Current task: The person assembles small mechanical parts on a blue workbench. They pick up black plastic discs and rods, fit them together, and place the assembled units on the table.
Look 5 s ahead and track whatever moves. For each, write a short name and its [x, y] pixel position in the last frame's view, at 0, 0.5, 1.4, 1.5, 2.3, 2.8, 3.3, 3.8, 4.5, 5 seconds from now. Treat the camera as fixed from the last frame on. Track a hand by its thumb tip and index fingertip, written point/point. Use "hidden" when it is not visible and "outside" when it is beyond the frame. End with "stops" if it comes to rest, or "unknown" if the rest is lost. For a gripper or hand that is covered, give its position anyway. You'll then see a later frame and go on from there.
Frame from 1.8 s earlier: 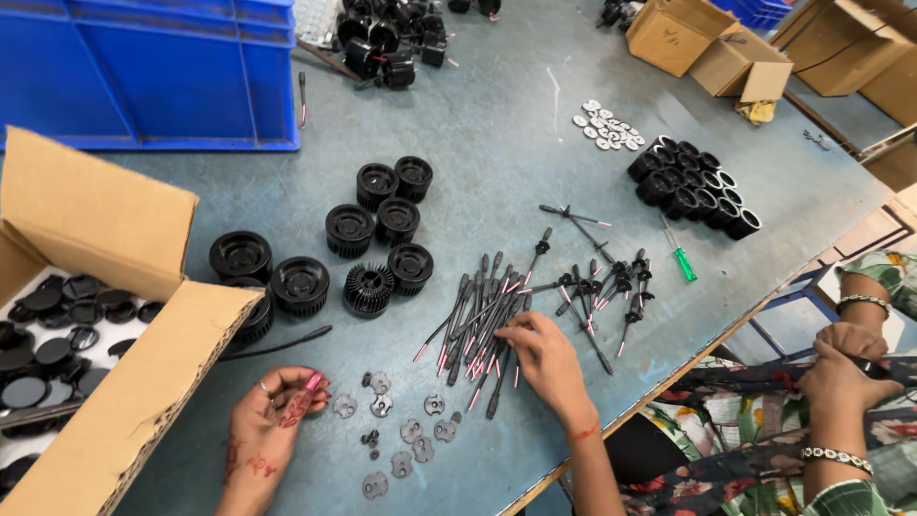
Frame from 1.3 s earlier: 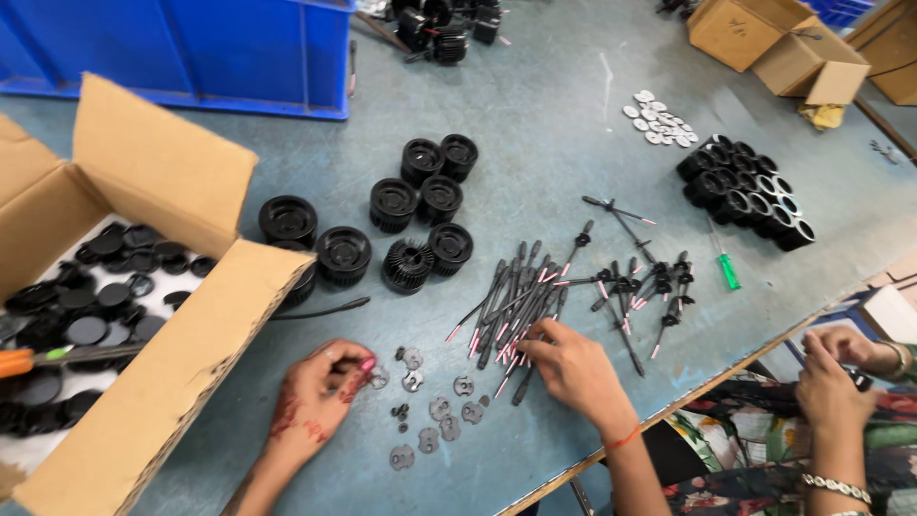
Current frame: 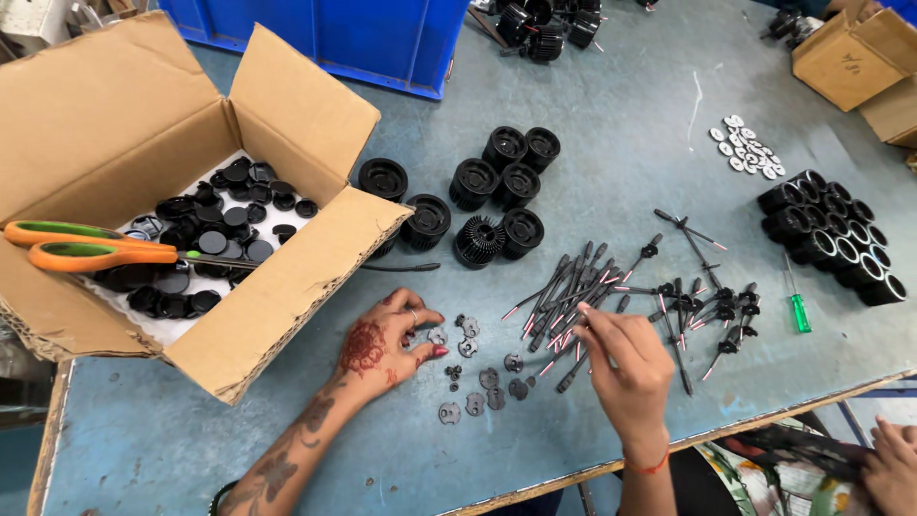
short black cable with red and white wire ends: [587, 318] [560, 302] [513, 454] [507, 460] [523, 474] [508, 468] [510, 472] [497, 476] [501, 479] [504, 485]
notched black plastic disc: [437, 337] [431, 341] [451, 379] [465, 403] [477, 444] [476, 447] [462, 434] [480, 437] [484, 444] [486, 451]
left hand: [442, 355]/[441, 321] [442, 358]/[427, 333] [459, 382]/[455, 365] [465, 419]/[464, 386] [470, 447]/[479, 427] [465, 449]/[479, 426] [454, 437]/[466, 415] [469, 443]/[486, 413] [481, 449]/[490, 434] [481, 458]/[486, 446]
right hand: [578, 326]/[585, 305] [573, 323]/[560, 293] [506, 446]/[497, 438] [501, 455]/[489, 450] [504, 458]/[504, 457] [493, 452]/[494, 438] [492, 456]/[490, 456] [496, 450]/[488, 465] [496, 461]/[487, 464] [495, 471]/[508, 462]

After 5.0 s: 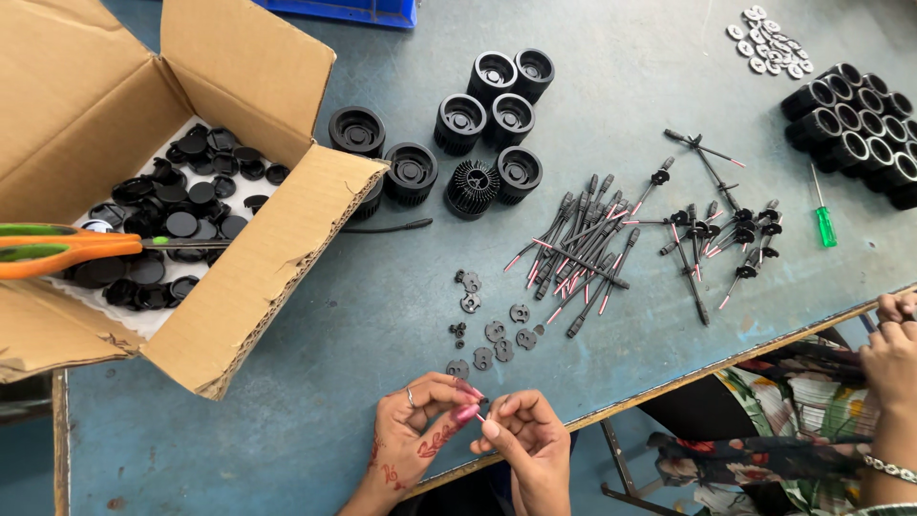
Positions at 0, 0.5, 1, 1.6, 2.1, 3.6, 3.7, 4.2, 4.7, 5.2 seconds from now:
short black cable with red and white wire ends: [497, 437] [491, 427] [523, 454] [516, 442] [495, 446] [464, 426] [464, 427] [457, 434] [431, 424] [392, 418]
notched black plastic disc: [480, 404] [481, 407] [482, 434] [482, 428] [472, 429] [445, 411] [445, 411] [436, 412] [404, 383] hidden
left hand: [470, 414]/[474, 402] [467, 415]/[468, 403] [472, 450]/[482, 421] [472, 434]/[481, 413] [471, 443]/[477, 417] [443, 399]/[436, 407] [442, 400]/[438, 408] [438, 398]/[426, 405] [400, 368]/[397, 379] [401, 376]/[418, 377]
right hand: [487, 425]/[501, 414] [497, 435]/[494, 416] [504, 451]/[502, 439] [499, 439]/[496, 426] [482, 442]/[483, 434] [438, 424]/[455, 403] [438, 423]/[452, 400] [432, 423]/[451, 414] [431, 443]/[451, 430] [487, 401]/[494, 389]

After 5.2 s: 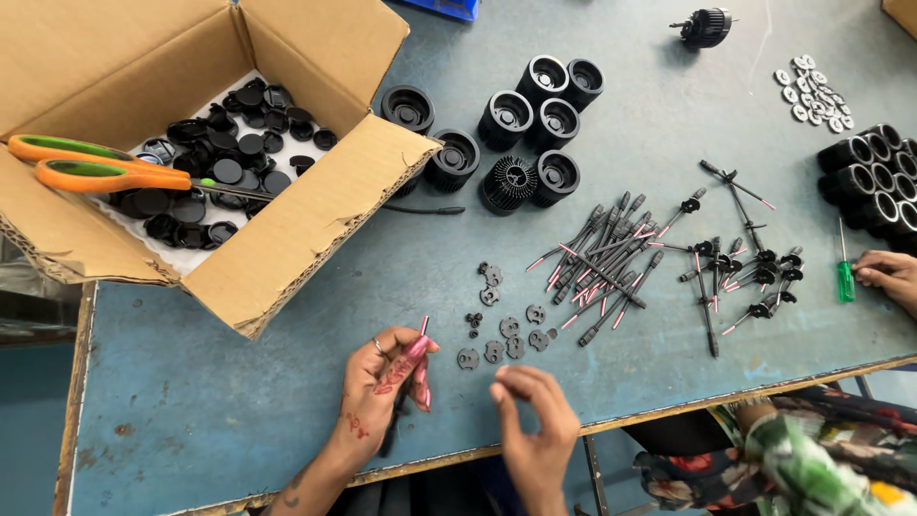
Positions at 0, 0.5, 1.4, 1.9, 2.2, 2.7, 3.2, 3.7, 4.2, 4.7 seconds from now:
short black cable with red and white wire ends: [404, 387] [418, 385] [431, 403] [430, 407] [420, 410] [435, 412] [446, 413] [459, 404] stops
tiny black grommet: [473, 334] [461, 339] [489, 374] [484, 375] [481, 380] [479, 389] [482, 391] [495, 384] [483, 392] [475, 397]
left hand: [419, 348]/[434, 353] [438, 363]/[453, 353] [462, 389]/[466, 382] [464, 386]/[465, 410] [457, 386]/[456, 413] [465, 397]/[474, 406] [468, 403]/[463, 351] [464, 400]/[476, 401] [465, 403]/[473, 403] [468, 403]/[475, 409]
right hand: [498, 385]/[507, 374] [467, 337]/[479, 328] [493, 379]/[483, 367] [487, 384]/[483, 368] [485, 388]/[483, 374] [492, 394]/[486, 380] [491, 395]/[496, 384] [505, 386]/[510, 363] [491, 395]/[489, 376] [483, 402]/[487, 375]

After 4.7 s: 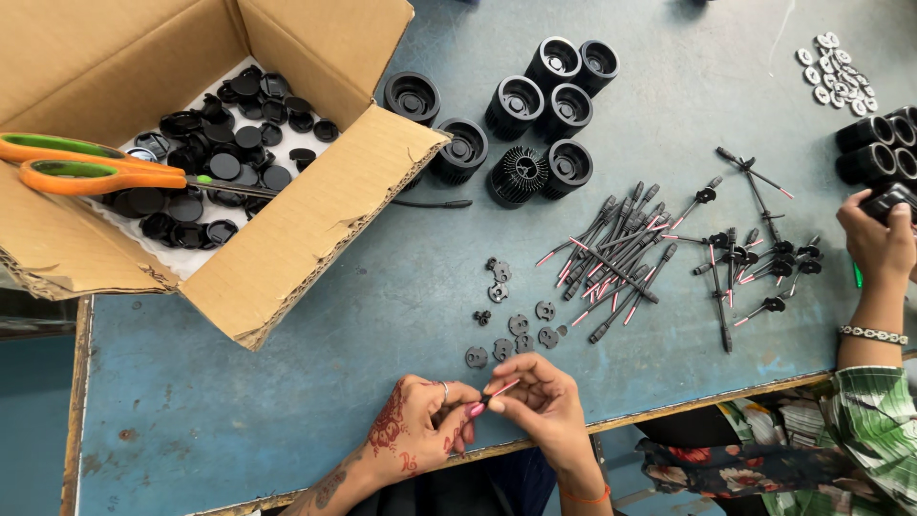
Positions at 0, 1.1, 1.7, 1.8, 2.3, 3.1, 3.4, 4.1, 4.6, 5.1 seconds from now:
short black cable with red and white wire ends: [473, 411] [475, 428] [482, 409] [485, 410] [573, 347] [711, 248] stops
short black cable with red and white wire ends: hidden hidden hidden hidden hidden hidden [673, 302] [683, 383] [535, 404] [508, 411]
left hand: [478, 406]/[486, 412] [498, 416]/[503, 421] [474, 422]/[479, 419] [469, 428]/[481, 397] [448, 420]/[471, 402] [442, 392]/[462, 392] [457, 390]/[470, 384] [477, 377]/[469, 355] [479, 379]/[483, 351] [459, 369]/[477, 351]
right hand: [494, 403]/[497, 375] [535, 379]/[528, 371] [539, 375]/[527, 370] [547, 380]/[534, 376] [722, 342]/[710, 322] [648, 309]/[649, 298] [715, 318]/[728, 314] [734, 366]/[730, 361] [522, 391]/[518, 383] [499, 399]/[494, 398]

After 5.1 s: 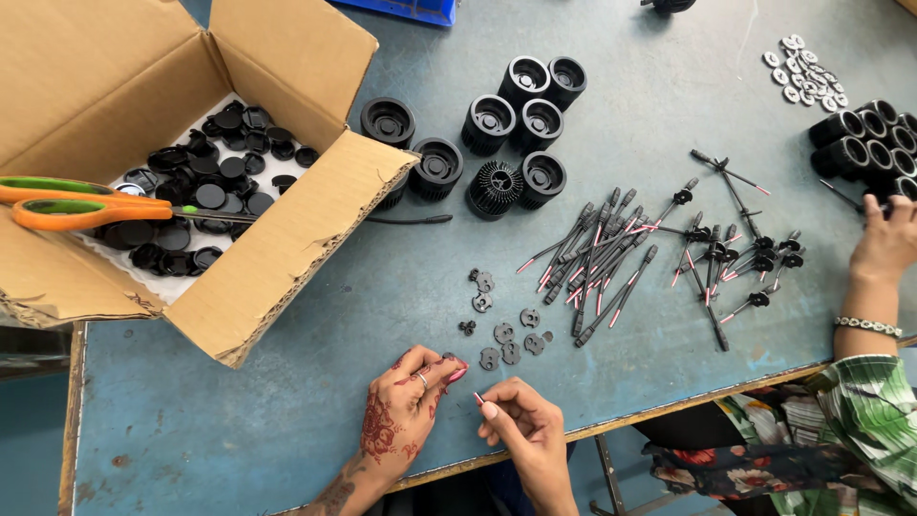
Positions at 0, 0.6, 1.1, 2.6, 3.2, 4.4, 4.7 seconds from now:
notched black plastic disc: [449, 360] [449, 362] [449, 363] [472, 364] [472, 365] [480, 388] [479, 389]
left hand: [444, 380]/[461, 361] [454, 382]/[462, 356] [439, 359]/[441, 352] [464, 374]/[470, 348] [467, 372]/[470, 349] [473, 396]/[473, 378] [471, 396]/[472, 380]
right hand: [486, 407]/[481, 407] [490, 406]/[485, 405] [495, 405]/[488, 404] [504, 391]/[498, 385] [500, 393]/[494, 387] [497, 396]/[496, 410] [497, 396]/[497, 411]

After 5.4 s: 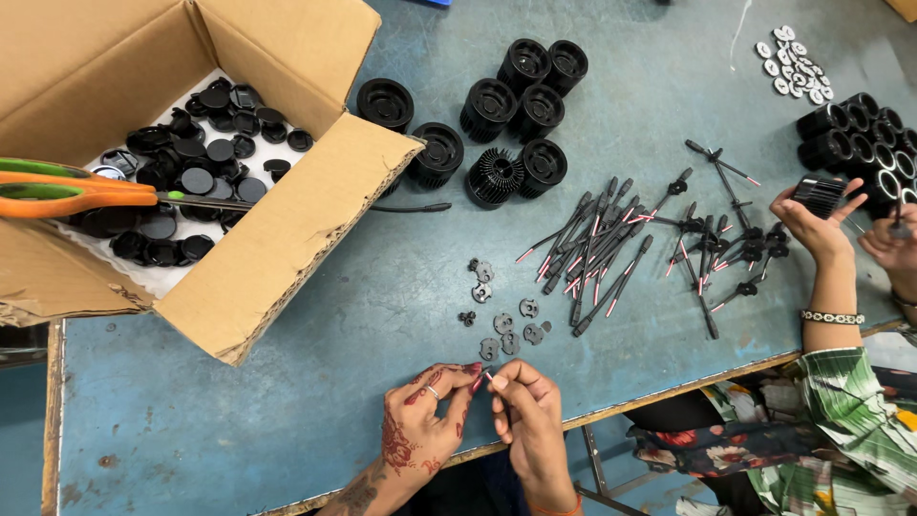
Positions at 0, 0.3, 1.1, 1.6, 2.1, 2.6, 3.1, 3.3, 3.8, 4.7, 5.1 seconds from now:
short black cable with red and white wire ends: [504, 406] [495, 411] [500, 401] [499, 399] [520, 425] [498, 420] [509, 420] [518, 420] [523, 422] [530, 434] [526, 428]
notched black plastic disc: [480, 374] [479, 368] [488, 387] [482, 368] [496, 399] [490, 394] [486, 397] [486, 401] [493, 406] [504, 423] [501, 411]
left hand: [471, 381]/[469, 374] [465, 384]/[466, 381] [469, 410]/[489, 381] [477, 377]/[484, 360] [486, 409]/[495, 388] [486, 414]/[493, 378] [477, 419]/[486, 386] [478, 420]/[487, 387] [482, 418]/[492, 388] [495, 432]/[505, 413] [494, 422]/[504, 399]
right hand: [500, 377]/[497, 390] [491, 386]/[488, 396] [491, 398]/[512, 342] [495, 400]/[492, 382] [504, 416]/[505, 412] [490, 416]/[481, 406] [499, 414]/[498, 402] [502, 416]/[501, 403] [509, 420]/[504, 415] [513, 433]/[511, 434] [513, 426]/[507, 417]

